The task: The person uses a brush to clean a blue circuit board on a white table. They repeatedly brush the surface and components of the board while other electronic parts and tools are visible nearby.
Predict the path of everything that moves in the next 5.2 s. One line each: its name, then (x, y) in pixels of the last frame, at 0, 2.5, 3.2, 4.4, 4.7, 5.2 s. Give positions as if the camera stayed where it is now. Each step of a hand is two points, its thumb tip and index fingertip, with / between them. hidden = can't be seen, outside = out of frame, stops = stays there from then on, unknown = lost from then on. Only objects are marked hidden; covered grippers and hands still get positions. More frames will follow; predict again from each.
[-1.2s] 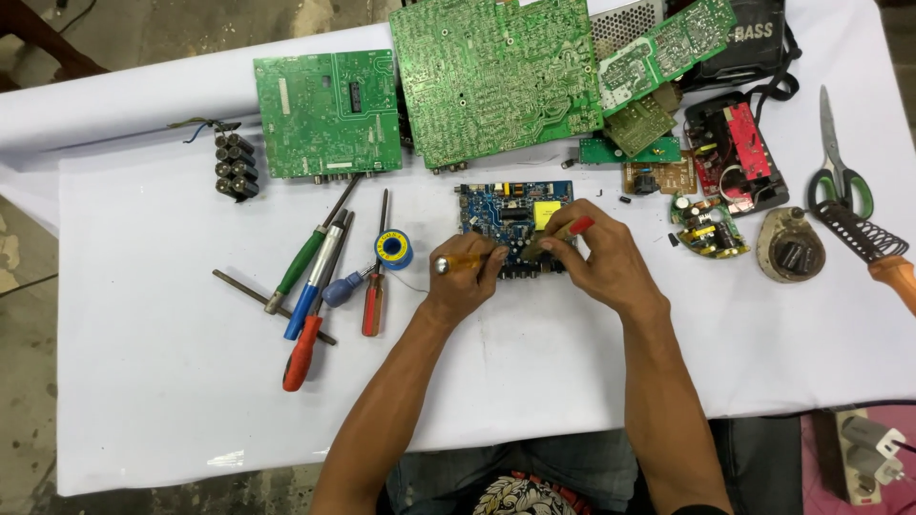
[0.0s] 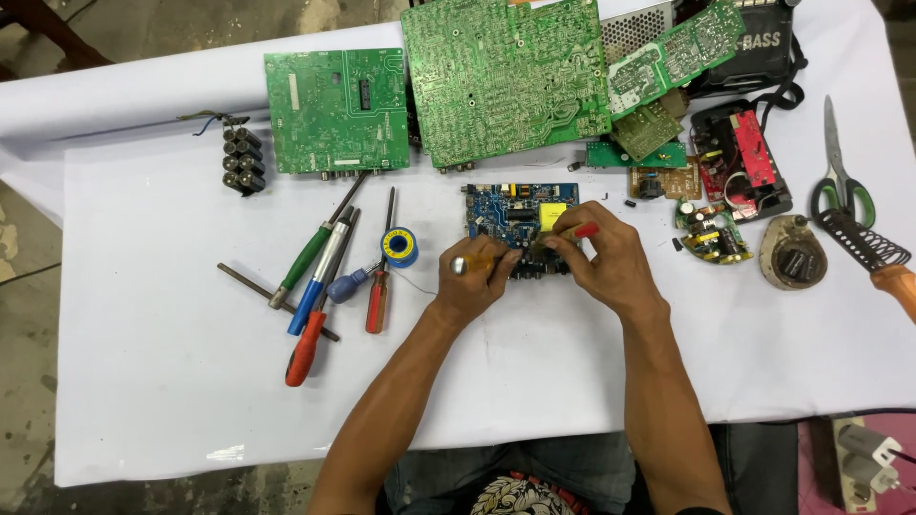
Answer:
wooden paintbrush with red tip: (561, 240) (604, 259) (609, 266) (557, 226) (535, 217) (529, 220)
amber-handled screwdriver: (484, 262) (453, 279) (458, 256) (463, 259) stops
left hand: (518, 249)/(507, 263) (499, 242)/(495, 242) (499, 234)/(487, 239) stops

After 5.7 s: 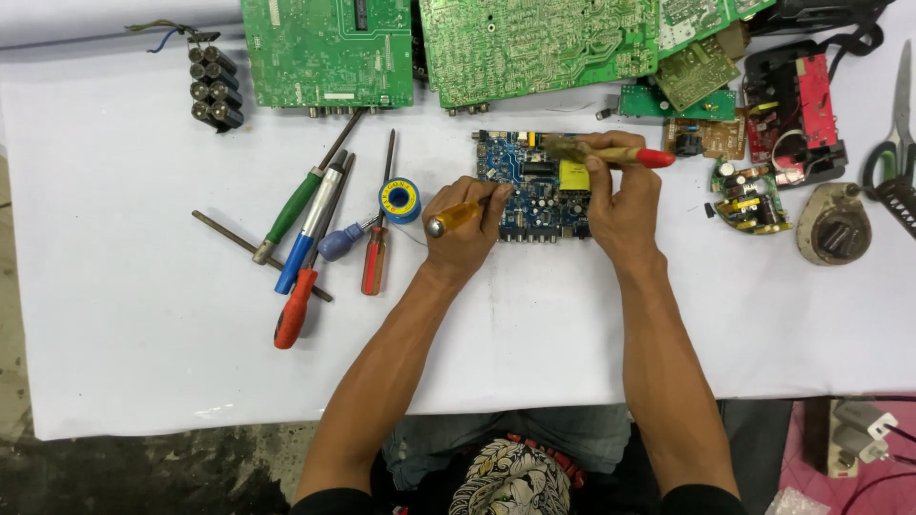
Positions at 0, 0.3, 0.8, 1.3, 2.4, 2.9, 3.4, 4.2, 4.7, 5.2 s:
wooden paintbrush with red tip: (608, 154) (651, 156) (654, 153) (648, 156) (574, 217) (573, 211) (598, 195) (560, 189) (568, 186) (581, 183)
amber-handled screwdriver: (464, 212) (461, 218) (464, 213) (461, 212) (476, 215) (483, 217) (489, 214) (484, 212) (484, 213) (477, 205)
left hand: (507, 186)/(499, 195) (509, 184)/(501, 189) (510, 184)/(500, 189) (510, 184)/(500, 190) (524, 201)/(512, 211) (526, 201)/(512, 212) (530, 206)/(516, 222) (523, 197)/(509, 215) (516, 190)/(505, 208) (519, 189)/(505, 208)
right hand: (598, 151)/(602, 143) (632, 149)/(635, 142) (640, 152)/(639, 147) (636, 158)/(639, 151) (564, 223)/(559, 218) (561, 216)/(559, 213) (568, 201)/(569, 201) (539, 186)/(542, 186) (541, 184)/(547, 167) (547, 183)/(549, 172)

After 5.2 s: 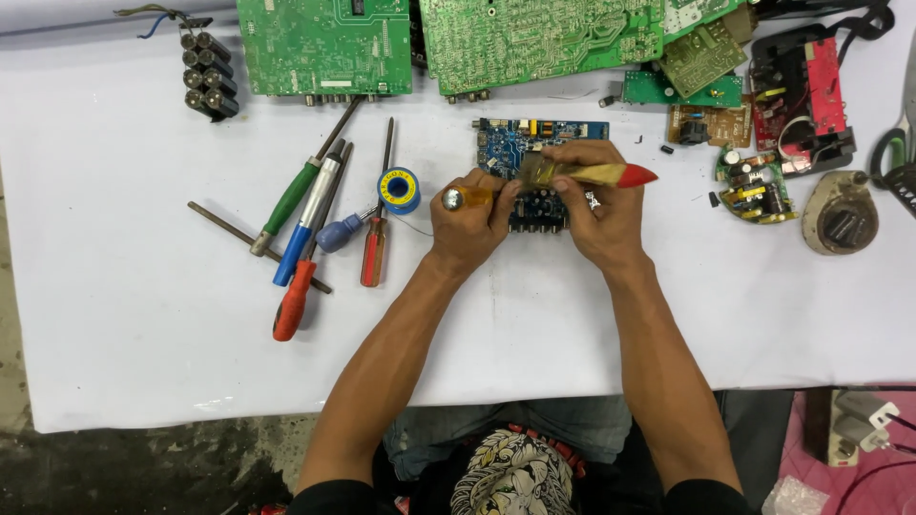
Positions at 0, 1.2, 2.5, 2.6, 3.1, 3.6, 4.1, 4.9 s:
wooden paintbrush with red tip: (582, 173) (572, 182) (575, 193) (580, 185) (565, 175) (547, 181) (612, 164) (651, 156)
amber-handled screwdriver: (477, 196) (466, 193) (459, 176) (460, 167) (456, 178) (451, 189) (443, 187) (465, 199)
left hand: (519, 180)/(506, 200) (510, 172)/(503, 185) (499, 172)/(487, 189) (498, 173)/(485, 187) (500, 171)/(489, 189) (494, 166)/(486, 185) (495, 161)/(488, 175) (513, 176)/(507, 186)
right hand: (548, 174)/(550, 162) (548, 179)/(550, 165) (542, 187)/(542, 180) (549, 176)/(547, 169) (537, 172)/(539, 160) (523, 177)/(525, 166) (585, 153)/(588, 141) (632, 148)/(635, 142)

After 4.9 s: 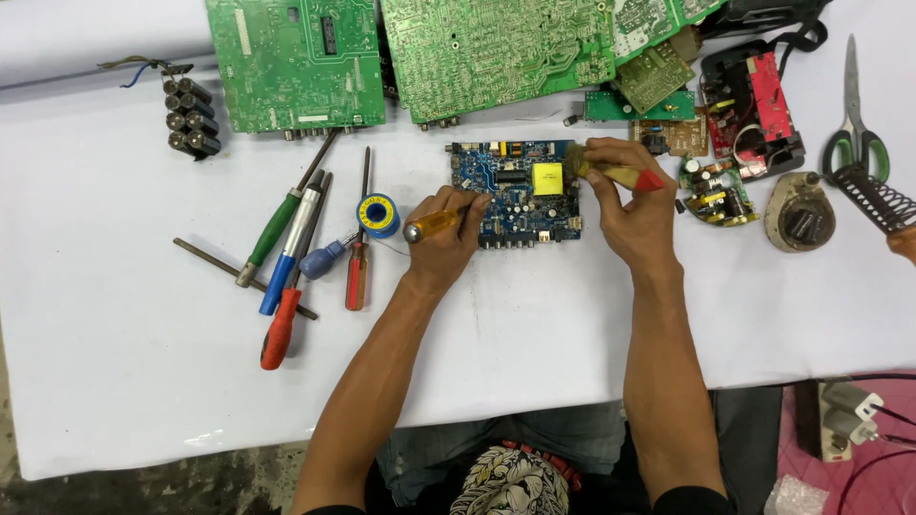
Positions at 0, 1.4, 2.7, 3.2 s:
wooden paintbrush with red tip: (613, 170) (575, 201) (548, 202) (557, 196)
amber-handled screwdriver: (442, 220) (459, 229) (465, 233) (468, 235)
left hand: (486, 196)/(481, 206) (502, 213)/(492, 223) (506, 218)/(494, 230) (505, 219)/(493, 233)
right hand: (594, 164)/(596, 158) (551, 205)/(554, 194) (532, 202)/(546, 203) (533, 199)/(547, 203)

